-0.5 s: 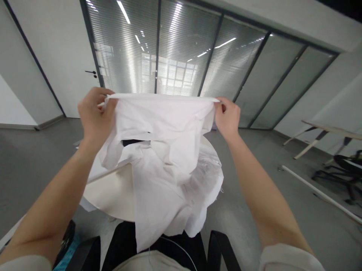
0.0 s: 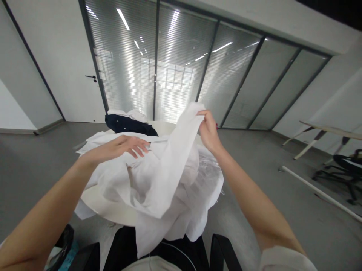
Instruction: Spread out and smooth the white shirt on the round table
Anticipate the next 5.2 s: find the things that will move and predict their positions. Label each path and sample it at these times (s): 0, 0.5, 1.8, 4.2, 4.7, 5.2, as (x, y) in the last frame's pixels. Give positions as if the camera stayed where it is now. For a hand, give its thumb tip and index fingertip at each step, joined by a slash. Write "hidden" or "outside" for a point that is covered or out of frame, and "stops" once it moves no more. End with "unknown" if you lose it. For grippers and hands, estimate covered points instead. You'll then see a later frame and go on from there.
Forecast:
white button-up shirt: (164, 177) (162, 186) (157, 190) (163, 186) (167, 185) (169, 186)
right hand: (192, 121)/(189, 120) (145, 188)/(127, 189) (156, 150)/(142, 142) (184, 140)/(184, 141) stops

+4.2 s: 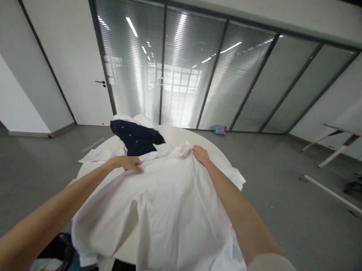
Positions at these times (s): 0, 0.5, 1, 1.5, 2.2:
white button-up shirt: (170, 203) (175, 199) (177, 201) (181, 203) (187, 205)
left hand: (144, 168)/(139, 167) (173, 151)/(170, 154) (171, 145)/(169, 148) stops
right hand: (194, 148)/(193, 149) (193, 146)/(195, 148) (192, 147)/(195, 148) (204, 149)/(206, 149) (249, 180)/(249, 181)

